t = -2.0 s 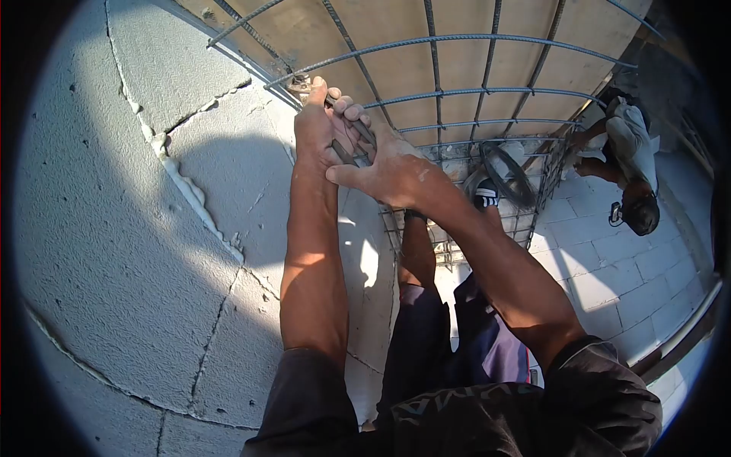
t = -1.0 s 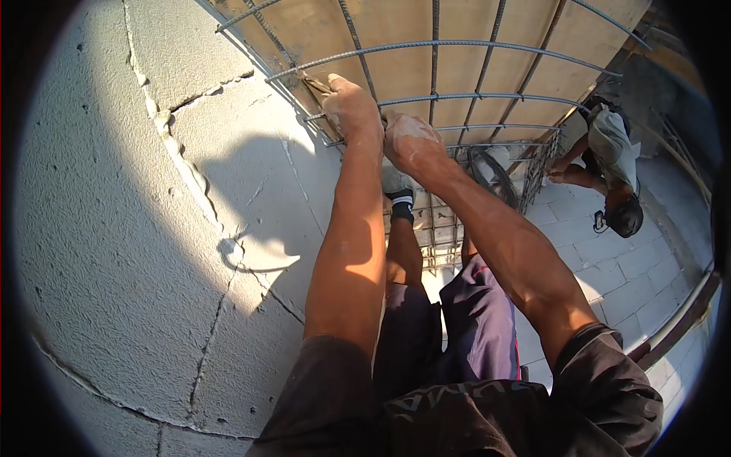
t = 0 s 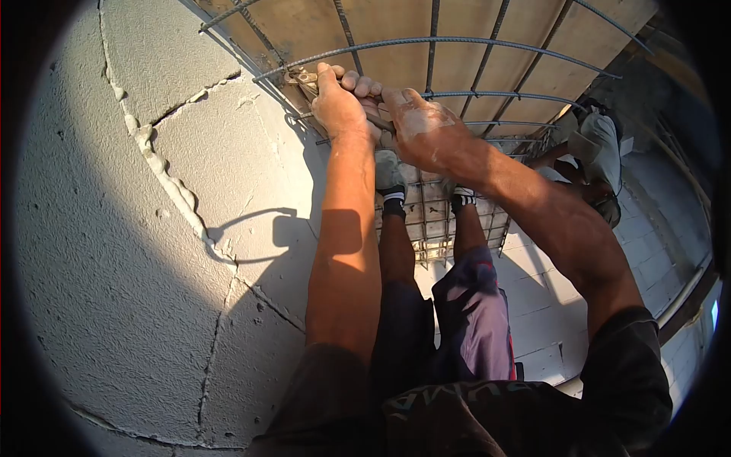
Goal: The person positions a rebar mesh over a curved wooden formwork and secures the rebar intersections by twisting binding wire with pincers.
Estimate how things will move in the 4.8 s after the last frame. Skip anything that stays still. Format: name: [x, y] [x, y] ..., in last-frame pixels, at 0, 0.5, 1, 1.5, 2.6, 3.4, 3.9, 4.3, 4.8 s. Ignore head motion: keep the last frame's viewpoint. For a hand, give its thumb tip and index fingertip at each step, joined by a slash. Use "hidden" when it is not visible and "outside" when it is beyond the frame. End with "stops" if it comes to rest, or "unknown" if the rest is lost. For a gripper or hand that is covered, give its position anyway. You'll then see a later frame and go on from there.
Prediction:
steel pincers: [365, 103] [312, 90] [341, 133] [351, 137] [349, 132] [310, 94] [345, 138] [320, 110] [332, 155]
left hand: [322, 65]/[340, 74] [323, 76]/[337, 91] [317, 73]/[328, 86] [328, 71]/[331, 92] [335, 73]/[336, 89] [328, 72]/[336, 93] [323, 77]/[333, 97] [323, 87]/[325, 107] [323, 96]/[293, 123]
right hand: [394, 127]/[394, 107] [369, 138]/[381, 133] [340, 167]/[346, 177] [347, 158]/[358, 152] [346, 153]/[358, 149] [350, 147]/[360, 141] [348, 171]/[353, 183] [338, 156]/[350, 156] [349, 200]/[352, 180]

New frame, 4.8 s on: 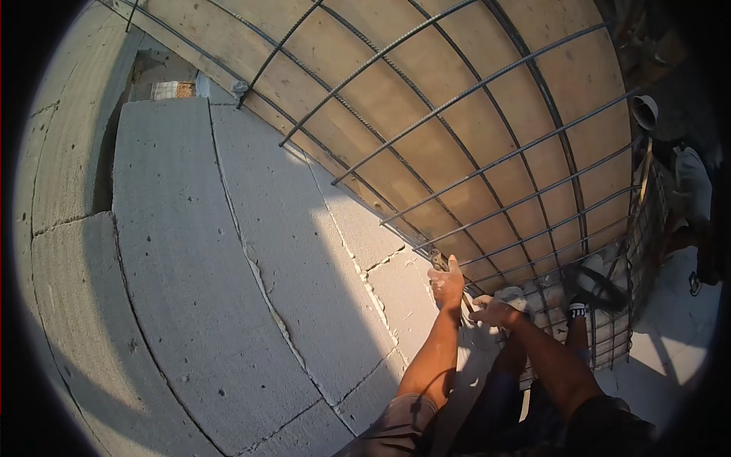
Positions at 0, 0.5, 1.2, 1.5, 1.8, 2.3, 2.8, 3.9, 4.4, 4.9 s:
steel pincers: [459, 291] [483, 343] [499, 397] [527, 409] [547, 417] [553, 411] [563, 408] stops
metal-handled claw hammer: hidden hidden hidden hidden hidden [700, 171] [701, 157] [693, 133] [688, 139] hidden
left hand: [450, 257]/[437, 273] [496, 345]/[484, 350] [512, 406]/[498, 403] [537, 414]/[519, 414] [554, 418]/[538, 423] [560, 415]/[544, 418] [571, 411]/[551, 419] [575, 409]/[556, 417] [572, 413]/[553, 421] [567, 413]/[548, 419]
right hand: [468, 318]/[475, 307] [609, 343]/[608, 346] [665, 268]/[657, 276] unknown

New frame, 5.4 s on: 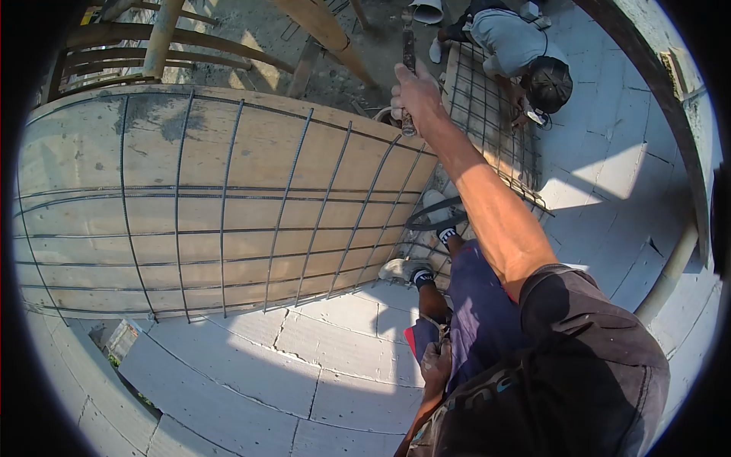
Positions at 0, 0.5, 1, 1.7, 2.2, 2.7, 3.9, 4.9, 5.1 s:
steel pincers: [441, 340] [441, 340] [444, 341] [444, 341] [441, 344] [423, 358] outside outside outside
metal-handled claw hammer: [409, 66] [342, 124] [315, 78] [235, 75] [176, 111] [36, 205] hidden hidden hidden
thin binding wire: hidden hidden hidden hidden hidden hidden [356, 453] outside outside
left hand: [446, 341]/[442, 350] [447, 341]/[443, 350] [451, 342]/[445, 352] [450, 345]/[445, 352] [446, 350]/[442, 354] [427, 360]/[420, 358] outside/[363, 447] outside outside
right hand: [399, 66]/[398, 61] [336, 138]/[339, 118] [311, 96]/[302, 68] [205, 115]/[208, 66] [172, 148]/[174, 100] [120, 226]/[142, 182] outside/[366, 446] outside outside

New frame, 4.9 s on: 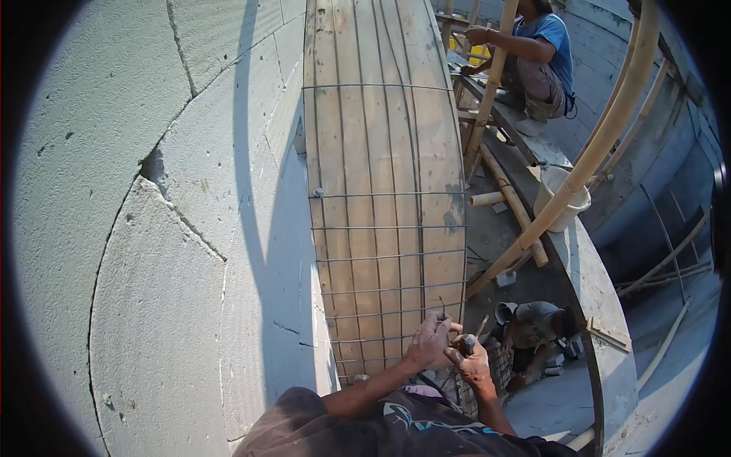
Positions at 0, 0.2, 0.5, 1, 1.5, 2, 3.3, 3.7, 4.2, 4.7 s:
steel pincers: [463, 354] [459, 350] [467, 355] [474, 360] [477, 360] [480, 360] [494, 361] [497, 362] [494, 360] [501, 361]
thin binding wire: [447, 320] [442, 328] [445, 330] [453, 347] [457, 353] [466, 351] [476, 354] [480, 353] [476, 354] [483, 354]
left hand: [448, 320]/[450, 318] [443, 323]/[448, 322] [435, 321]/[446, 317] [445, 338]/[448, 334] [449, 339]/[450, 336] [464, 338]/[466, 335] [472, 348]/[468, 345] unknown
right hand: [451, 350]/[456, 346] [443, 349]/[446, 343] [455, 350]/[447, 340] [465, 363]/[455, 355] [468, 364]/[457, 361] [471, 361]/[465, 364] [485, 361]/[481, 365] [489, 362]/[483, 363] [487, 362]/[483, 365] [491, 362]/[490, 366]

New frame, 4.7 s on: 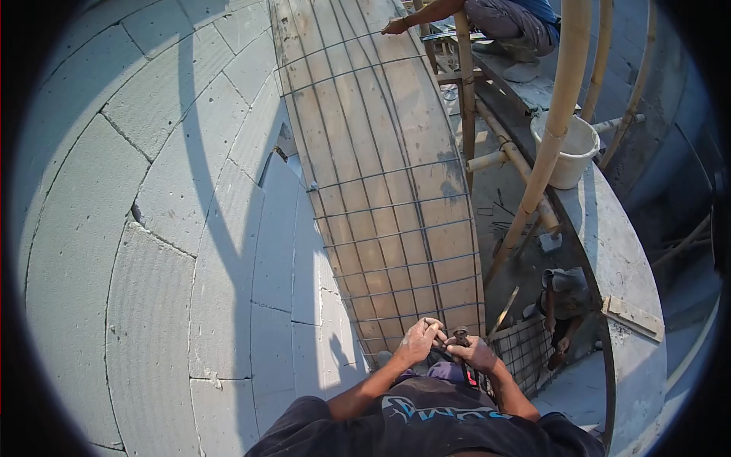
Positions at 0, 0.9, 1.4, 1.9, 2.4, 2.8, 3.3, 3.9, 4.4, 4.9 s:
steel pincers: [464, 350] [460, 352] [460, 348] [468, 351] [455, 356] [450, 350] [463, 356] [460, 349] [450, 349] [452, 371]
thin binding wire: [442, 339] [435, 337] [438, 330] [443, 344] [435, 353] [429, 356] [430, 355] [428, 357] [423, 368] [429, 379]
left hand: [436, 325]/[440, 326] [432, 326]/[434, 328] [437, 328]/[439, 324] [433, 331]/[440, 332] [413, 347]/[423, 348] [413, 353]/[419, 361] [416, 350]/[411, 362] [414, 359]/[406, 370] [411, 367]/[410, 376] [418, 379]/[421, 388]
right hand: [450, 349]/[450, 353] [446, 351]/[449, 355] [445, 345]/[443, 344] [452, 349]/[451, 350] [444, 359]/[443, 359] [440, 358]/[436, 356] [447, 358]/[444, 355] [445, 354]/[443, 355] [438, 361]/[439, 360] [440, 376]/[441, 378]

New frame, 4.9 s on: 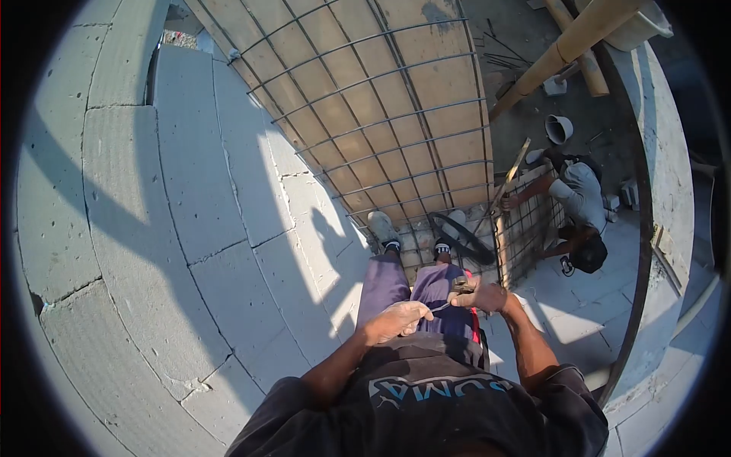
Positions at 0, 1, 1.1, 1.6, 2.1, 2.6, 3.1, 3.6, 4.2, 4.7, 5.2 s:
steel pincers: [468, 295] [377, 157] [369, 148] [362, 153] [350, 152] [356, 176] [359, 184] [357, 207] [353, 213] [385, 229] [360, 193]
thin binding wire: [440, 307] [368, 157] [356, 148] [349, 161] [347, 167] stops
left hand: [425, 311]/[430, 320] [345, 179]/[345, 181] [345, 173]/[346, 173] [346, 170]/[343, 169] [347, 175]/[344, 176] [342, 173]/[344, 174] [339, 170]/[342, 172] [343, 169]/[345, 170] [347, 166]/[350, 175] [352, 167]/[343, 177] [346, 171]/[349, 175]
right hand: [453, 304]/[455, 304] [375, 158]/[376, 156] [366, 149]/[370, 147] [354, 156]/[353, 155] [351, 159]/[352, 160] [349, 174]/[351, 173] [351, 182]/[353, 184] [352, 191]/[352, 195] [348, 194]/[345, 202] [382, 234]/[388, 230] [357, 207]/[362, 197]

